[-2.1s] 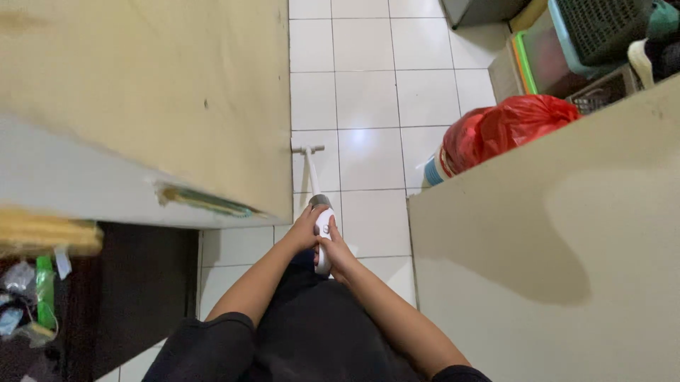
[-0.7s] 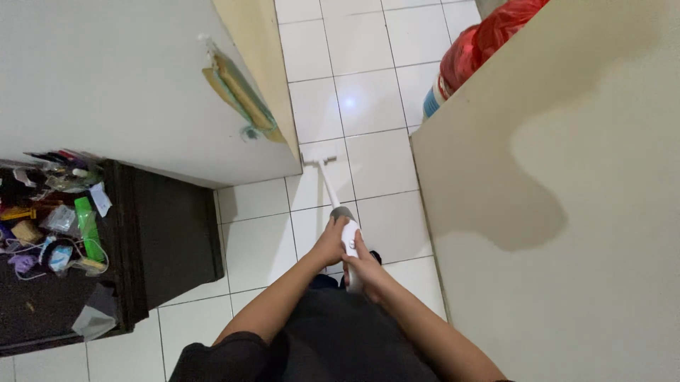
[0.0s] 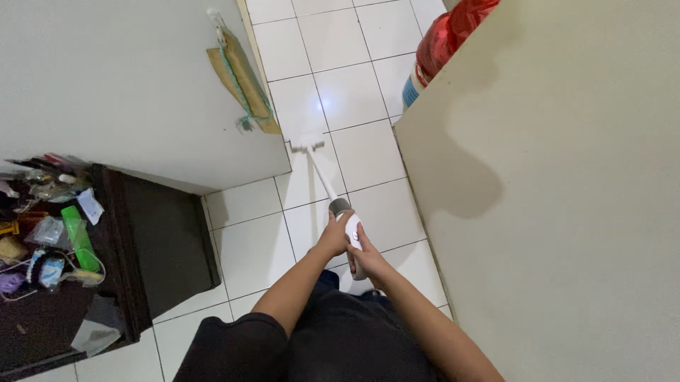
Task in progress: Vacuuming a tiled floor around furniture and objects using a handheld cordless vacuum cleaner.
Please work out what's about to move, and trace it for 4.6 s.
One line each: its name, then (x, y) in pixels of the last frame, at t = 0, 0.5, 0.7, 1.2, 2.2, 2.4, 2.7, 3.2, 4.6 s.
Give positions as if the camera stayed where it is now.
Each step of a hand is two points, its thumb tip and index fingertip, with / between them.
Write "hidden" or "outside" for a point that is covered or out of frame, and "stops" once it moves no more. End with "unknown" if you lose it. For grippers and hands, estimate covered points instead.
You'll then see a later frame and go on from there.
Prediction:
white cordless stick vacuum cleaner: (339, 206) (345, 210) (347, 212) (353, 218) (368, 238) (367, 238) (369, 234) (377, 241) (405, 211)
left hand: (349, 241)/(353, 211) (350, 239)/(355, 212) (345, 247)/(355, 219) (364, 255)/(362, 225) (370, 274)/(378, 241) (371, 277)/(373, 242) (380, 273)/(373, 240) (381, 281)/(383, 247) (407, 251)/(409, 219)
right hand: (348, 247)/(361, 224) (339, 253)/(361, 225) (339, 256)/(358, 233) (354, 267)/(368, 240) (368, 289)/(383, 258) (364, 288)/(382, 259) (368, 287)/(380, 255) (376, 294)/(391, 264) (414, 258)/(417, 232)

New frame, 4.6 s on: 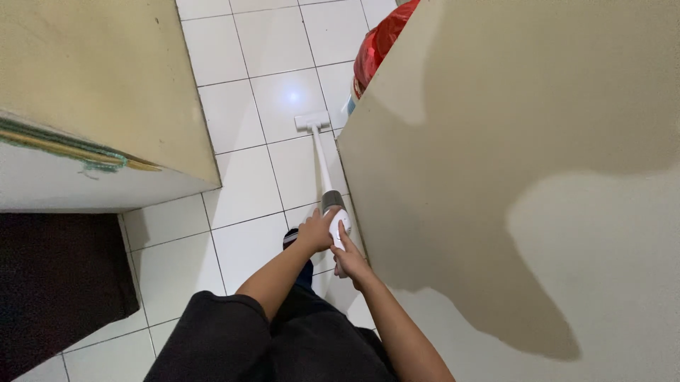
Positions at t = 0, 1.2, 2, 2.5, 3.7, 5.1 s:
white cordless stick vacuum cleaner: (331, 198) (243, 179) (235, 115) (242, 102) (201, 117) (217, 94)
left hand: (332, 240)/(338, 207) (283, 215)/(256, 181) (277, 143)/(246, 120) (279, 128)/(253, 109) (251, 146)/(225, 122) (264, 114)/(245, 90)
right hand: (332, 246)/(341, 220) (267, 220)/(247, 190) (259, 135)/(248, 117) (273, 114)/(262, 107) (229, 138)/(224, 119) (250, 106)/(246, 86)

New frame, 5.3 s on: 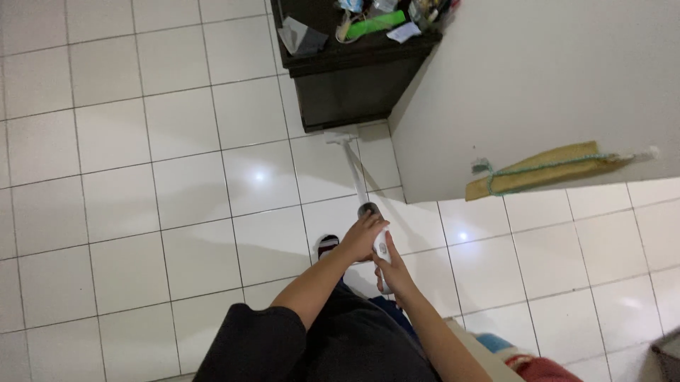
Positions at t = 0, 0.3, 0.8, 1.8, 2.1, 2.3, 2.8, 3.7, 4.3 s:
white cordless stick vacuum cleaner: (368, 209) (367, 223) (375, 276) (351, 247) (350, 257) (349, 270) (361, 250) (325, 239) (315, 276)
left hand: (375, 251)/(385, 222) (380, 264)/(385, 231) (395, 316)/(398, 281) (365, 287)/(370, 258) (364, 300)/(371, 265) (366, 313)/(373, 274) (372, 293)/(380, 259) (335, 289)/(345, 254) (330, 307)/(340, 276)
right hand: (374, 256)/(388, 232) (375, 269)/(388, 243) (391, 321)/(401, 291) (359, 301)/(371, 268) (357, 308)/(372, 278) (361, 321)/(372, 289) (365, 297)/(379, 269) (322, 287)/(342, 264) (318, 317)/(334, 289)

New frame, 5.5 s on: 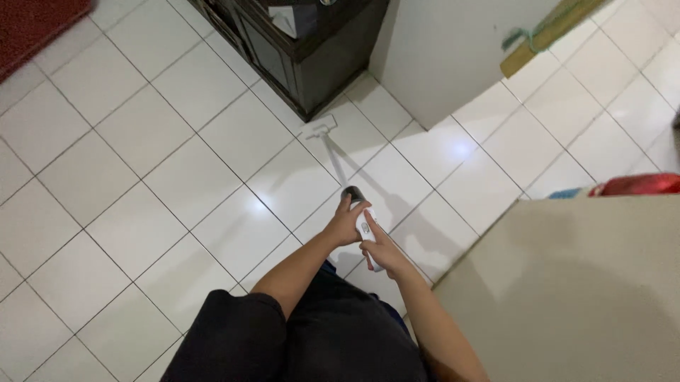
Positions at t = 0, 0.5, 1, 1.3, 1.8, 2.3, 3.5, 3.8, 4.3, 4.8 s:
white cordless stick vacuum cleaner: (352, 194) (374, 223) (376, 224) (357, 217) (339, 194) (356, 172) (334, 190) (349, 197) (362, 198) (355, 204)
left hand: (369, 238)/(369, 205) (396, 256)/(393, 222) (393, 262)/(400, 229) (350, 249)/(367, 207) (333, 214)/(354, 190) (332, 203)/(360, 185) (320, 227)/(338, 199) (335, 232)/(349, 205) (336, 230)/(361, 208) (335, 241)/(355, 213)
right hand: (362, 246)/(367, 211) (399, 262)/(399, 230) (397, 260)/(401, 235) (361, 236)/(374, 220) (339, 209)/(351, 196) (334, 199)/(346, 192) (316, 220)/(329, 204) (325, 228)/(341, 214) (337, 229)/(351, 220) (333, 243)/(346, 227)

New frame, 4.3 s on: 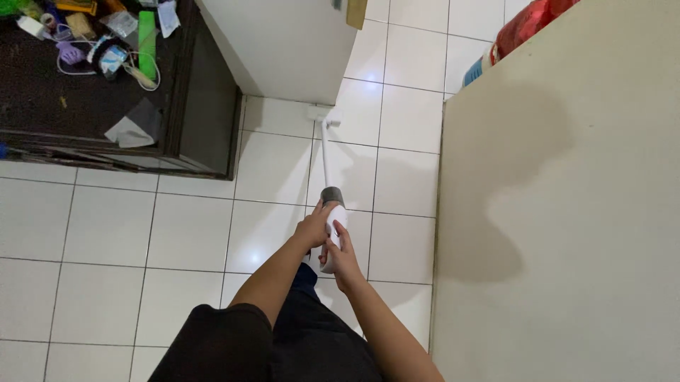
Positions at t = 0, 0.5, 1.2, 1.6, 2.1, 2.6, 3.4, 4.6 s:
white cordless stick vacuum cleaner: (331, 195) (329, 205) (283, 203) (278, 191) (263, 146) (233, 78) (243, 60) (333, 37)
left hand: (326, 237)/(336, 204) (331, 247)/(333, 211) (320, 237)/(303, 200) (322, 225)/(300, 191) (309, 175)/(281, 145) (273, 109)/(249, 76) (276, 88)/(252, 62) (349, 69)/(335, 45)
right hand: (327, 239)/(334, 222) (330, 254)/(333, 232) (321, 247)/(303, 211) (324, 231)/(295, 198) (303, 169)/(286, 143) (255, 93)/(257, 73) (265, 77)/(262, 60) (351, 57)/(348, 46)

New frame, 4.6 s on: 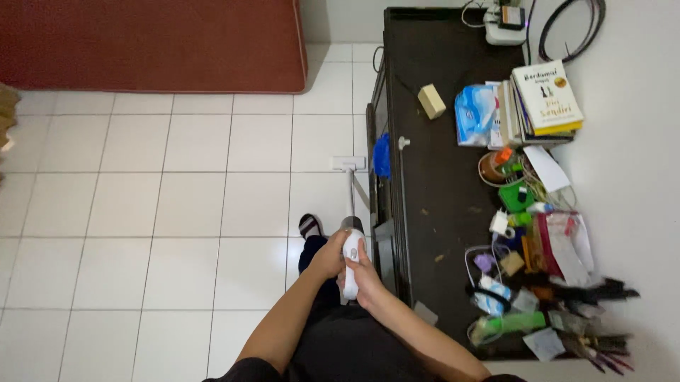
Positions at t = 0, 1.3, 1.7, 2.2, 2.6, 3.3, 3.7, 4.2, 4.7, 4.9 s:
white cordless stick vacuum cleaner: (352, 224) (362, 225) (361, 226) (346, 253) (310, 263) (334, 257) (352, 269) (338, 258) (333, 253) (328, 249)
left hand: (347, 258)/(349, 230) (360, 272)/(367, 230) (357, 265)/(368, 229) (337, 299)/(349, 265) (296, 309)/(314, 273) (324, 304)/(338, 265) (346, 301)/(355, 272) (335, 297)/(344, 266) (317, 294)/(338, 265) (313, 292)/(332, 262)
right hand: (349, 256)/(361, 238) (353, 267)/(373, 248) (352, 261)/(372, 240) (332, 300)/(352, 277) (286, 307)/(309, 291) (316, 295)/(338, 280) (337, 300)/(359, 283) (323, 295)/(344, 276) (312, 291)/(334, 277) (307, 289)/(330, 274)

